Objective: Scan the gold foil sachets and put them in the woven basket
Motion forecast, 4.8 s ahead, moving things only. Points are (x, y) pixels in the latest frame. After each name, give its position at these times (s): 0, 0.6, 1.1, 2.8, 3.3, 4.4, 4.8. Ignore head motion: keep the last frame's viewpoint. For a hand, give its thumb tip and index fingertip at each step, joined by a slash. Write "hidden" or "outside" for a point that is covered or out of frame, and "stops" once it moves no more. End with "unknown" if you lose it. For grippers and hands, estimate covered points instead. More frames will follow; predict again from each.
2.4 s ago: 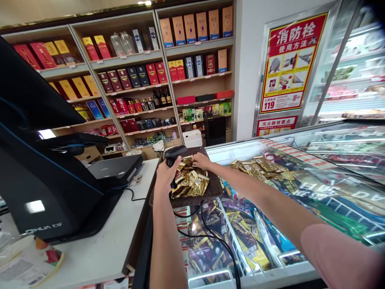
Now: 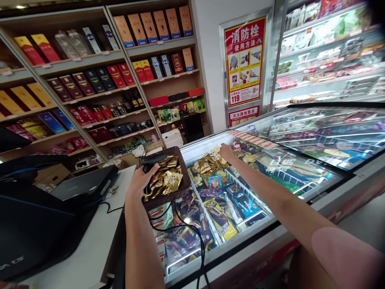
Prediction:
black corded barcode scanner: (150, 163) (140, 166) (148, 164) (182, 162) (143, 168) (171, 159) (191, 160)
gold foil sachet: hidden (165, 165) (188, 162) hidden hidden hidden hidden
left hand: (161, 164)/(155, 170) (150, 165)/(146, 173) (160, 163)/(154, 168) (189, 169)/(181, 173) (154, 168)/(149, 174) (178, 163)/(173, 167) (199, 165)/(192, 170)
right hand: (222, 150)/(220, 148) (172, 167)/(172, 169) (187, 162)/(190, 161) unknown

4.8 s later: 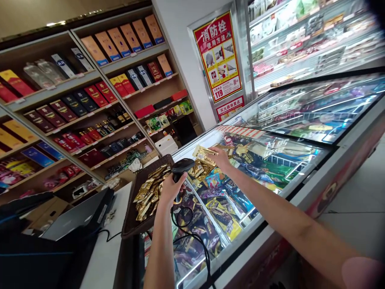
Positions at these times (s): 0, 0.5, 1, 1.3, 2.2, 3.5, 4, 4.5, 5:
black corded barcode scanner: (180, 169) (180, 169) (136, 180) (116, 191) (126, 184) (178, 169) (163, 171) (138, 181) (135, 182)
gold foil sachet: (205, 155) (209, 153) (213, 153) hidden hidden hidden hidden hidden hidden
gold foil sachet: hidden hidden hidden hidden hidden (213, 153) (238, 147) hidden hidden
left hand: (188, 173)/(183, 178) (187, 173)/(183, 179) (147, 182)/(143, 188) (127, 190)/(126, 197) (138, 183)/(135, 190) (186, 172)/(181, 179) (172, 173)/(168, 179) (148, 180)/(145, 186) (143, 182)/(143, 188)
right hand: (206, 154)/(207, 151) (214, 153)/(214, 147) (213, 159)/(211, 154) (171, 184)/(171, 183) unknown

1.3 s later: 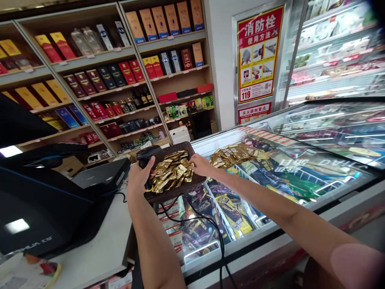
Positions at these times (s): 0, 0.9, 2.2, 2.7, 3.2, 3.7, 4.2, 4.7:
black corded barcode scanner: (146, 156) (158, 151) (206, 151) (192, 149) (168, 152) (165, 152) (172, 149) (201, 153)
gold foil sachet: hidden hidden (237, 148) (264, 148) hidden hidden hidden hidden
gold foil sachet: hidden hidden hidden hidden hidden (177, 160) (205, 146) (215, 151)
left hand: (157, 157)/(152, 164) (169, 153)/(164, 160) (215, 155)/(206, 161) (202, 153)/(194, 159) (179, 153)/(172, 159) (174, 153)/(170, 160) (182, 152)/(176, 158) (212, 157)/(203, 162)

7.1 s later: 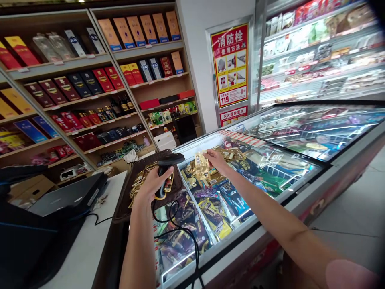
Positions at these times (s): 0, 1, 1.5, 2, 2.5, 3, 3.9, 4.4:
black corded barcode scanner: (168, 163) (188, 168) (176, 167) (132, 172) (125, 175) (137, 170) (179, 175) (183, 174)
gold foil sachet: (202, 161) (214, 163) (232, 160) hidden hidden hidden hidden hidden
gold foil sachet: hidden hidden hidden hidden (142, 190) (164, 175) (209, 162) (212, 170)
left hand: (176, 169)/(170, 173) (196, 176)/(187, 180) (184, 173)/(175, 178) (143, 174)/(137, 181) (134, 177)/(131, 184) (149, 171)/(143, 178) (183, 184)/(176, 187) (187, 183)/(181, 184)
right hand: (203, 154)/(205, 158) (213, 153)/(214, 158) (233, 157)/(233, 158) (206, 165)/(207, 162) (139, 192)/(153, 178) (169, 175)/(168, 175) (208, 155)/(216, 162) (206, 157)/(217, 162)

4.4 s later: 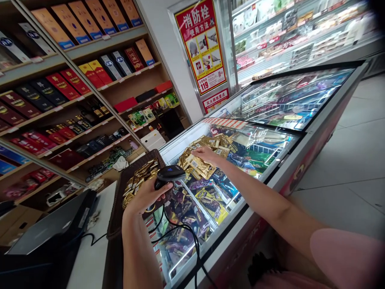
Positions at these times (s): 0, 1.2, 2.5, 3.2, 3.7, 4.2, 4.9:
black corded barcode scanner: (168, 176) (104, 198) (166, 176) (166, 175) (126, 183) (110, 193) (123, 175)
gold foil sachet: hidden (129, 210) (197, 158) (200, 157) hidden hidden hidden
gold foil sachet: hidden hidden hidden hidden hidden (143, 194) (163, 156)
left hand: (173, 185)/(168, 186) (112, 199)/(113, 203) (171, 184)/(166, 187) (171, 183)/(165, 186) (137, 190)/(132, 193) (121, 193)/(118, 200) (133, 175)/(133, 181)
right hand: (190, 152)/(202, 155) (130, 220)/(136, 201) (191, 151)/(192, 151) (199, 147)/(199, 148) (206, 153)/(204, 150) (144, 197)/(150, 186) (164, 158)/(166, 156)

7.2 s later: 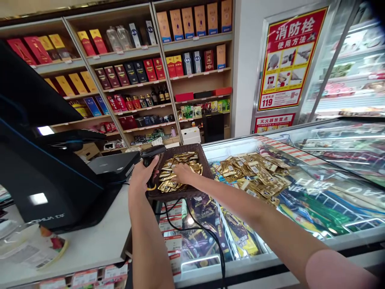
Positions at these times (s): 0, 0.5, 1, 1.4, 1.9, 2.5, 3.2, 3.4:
black corded barcode scanner: (150, 156) (161, 153) (188, 152) (202, 155) (203, 156) (192, 153) (159, 154) (159, 154)
gold foil sachet: (173, 171) (192, 166) (222, 153) (228, 155) (229, 157) (253, 157) hidden hidden
left hand: (161, 157)/(156, 163) (170, 155)/(164, 161) (198, 156)/(189, 161) (210, 162)/(201, 166) (213, 163)/(203, 166) (202, 160)/(192, 165) (168, 157)/(162, 164) (169, 157)/(163, 163)
right hand: (172, 179)/(176, 174) (194, 164)/(192, 165) (224, 149)/(223, 150) (231, 149)/(229, 146) (231, 149)/(229, 147) (254, 155)/(251, 152) (173, 175)/(185, 174) (173, 178)/(184, 170)

